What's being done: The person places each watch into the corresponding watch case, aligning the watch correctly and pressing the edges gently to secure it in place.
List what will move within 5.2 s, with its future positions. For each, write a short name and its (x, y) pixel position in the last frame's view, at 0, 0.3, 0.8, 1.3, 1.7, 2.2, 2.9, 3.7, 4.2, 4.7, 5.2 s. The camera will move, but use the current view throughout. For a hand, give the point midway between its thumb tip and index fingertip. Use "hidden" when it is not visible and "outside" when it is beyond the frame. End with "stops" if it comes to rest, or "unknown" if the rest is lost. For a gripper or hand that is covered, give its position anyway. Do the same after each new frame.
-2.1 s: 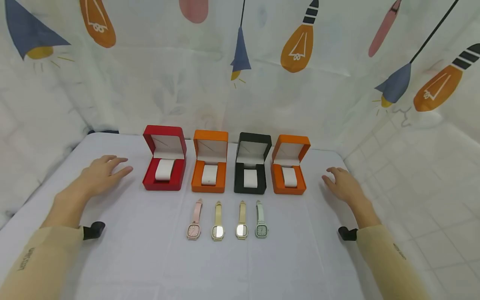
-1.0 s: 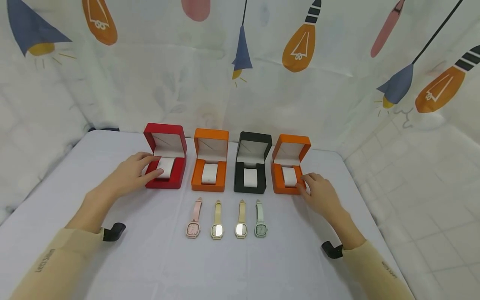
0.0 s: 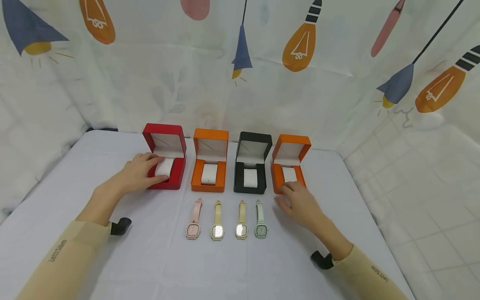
mint green watch: (261, 227) (261, 227) (261, 227) (261, 227) (259, 226) (257, 226) (256, 218) (259, 206) (260, 199) (259, 194) (257, 192)
white watch pillow: (164, 167) (164, 167) (164, 168) (164, 168) (164, 168) (163, 169) (163, 167) (166, 163) (170, 167) (176, 167) (180, 166)
left hand: (155, 170) (154, 170) (153, 169) (154, 170) (154, 170) (153, 171) (152, 169) (155, 166) (158, 168) (164, 169) (170, 166)
right hand: (271, 198) (265, 204) (258, 219) (251, 225) (249, 226) (249, 228) (248, 223) (252, 209) (254, 199) (253, 194) (250, 191)

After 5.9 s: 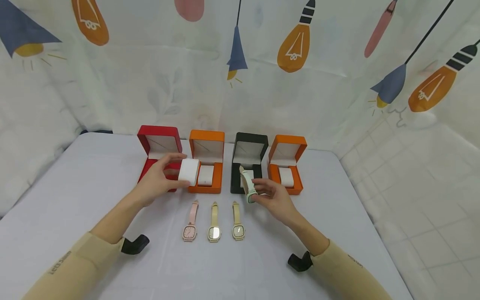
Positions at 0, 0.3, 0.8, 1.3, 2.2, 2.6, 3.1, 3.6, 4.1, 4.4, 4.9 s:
mint green watch: (250, 193) (249, 191) (249, 189) (245, 187) (239, 187) (239, 185) stops
white watch pillow: (189, 172) (197, 176) (207, 178) (217, 183) (225, 185) (225, 183) (226, 183) (224, 182) stops
left hand: (178, 170) (186, 175) (195, 177) (205, 181) (215, 184) (216, 181) (218, 180) (218, 179) (217, 178) stops
right hand: (244, 191) (243, 190) (242, 186) (239, 183) (232, 183) stops

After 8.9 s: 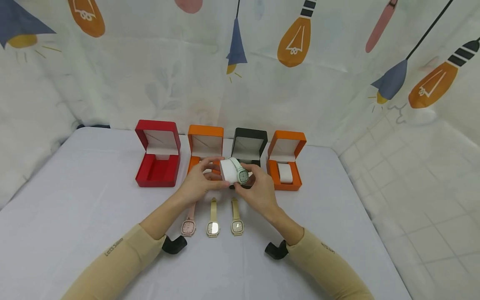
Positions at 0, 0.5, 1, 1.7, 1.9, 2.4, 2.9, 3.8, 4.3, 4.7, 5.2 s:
mint green watch: (242, 174) (242, 172) (239, 173) (239, 183) (239, 184) (240, 189) (240, 188) (243, 187) (237, 187) stops
white watch pillow: (229, 171) (230, 171) (229, 172) (230, 178) (230, 179) (230, 183) (232, 182) stops
left hand: (218, 171) (218, 169) (216, 171) (218, 177) (218, 178) (219, 181) stops

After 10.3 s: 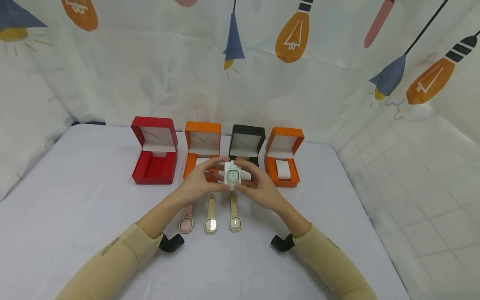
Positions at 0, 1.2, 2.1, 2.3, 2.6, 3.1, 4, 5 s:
mint green watch: (233, 176) (230, 177) (206, 173) (198, 170) (186, 167) (170, 163) (152, 159) (152, 162)
white watch pillow: (232, 173) (229, 177) (206, 172) (198, 169) (187, 167) (171, 163) (154, 159) (155, 162)
left hand: (221, 174) (218, 177) (194, 172) (185, 170) (174, 167) (158, 162) (140, 158) (141, 161)
right hand: (227, 175) (226, 180) (231, 186) (231, 188) (231, 190) stops

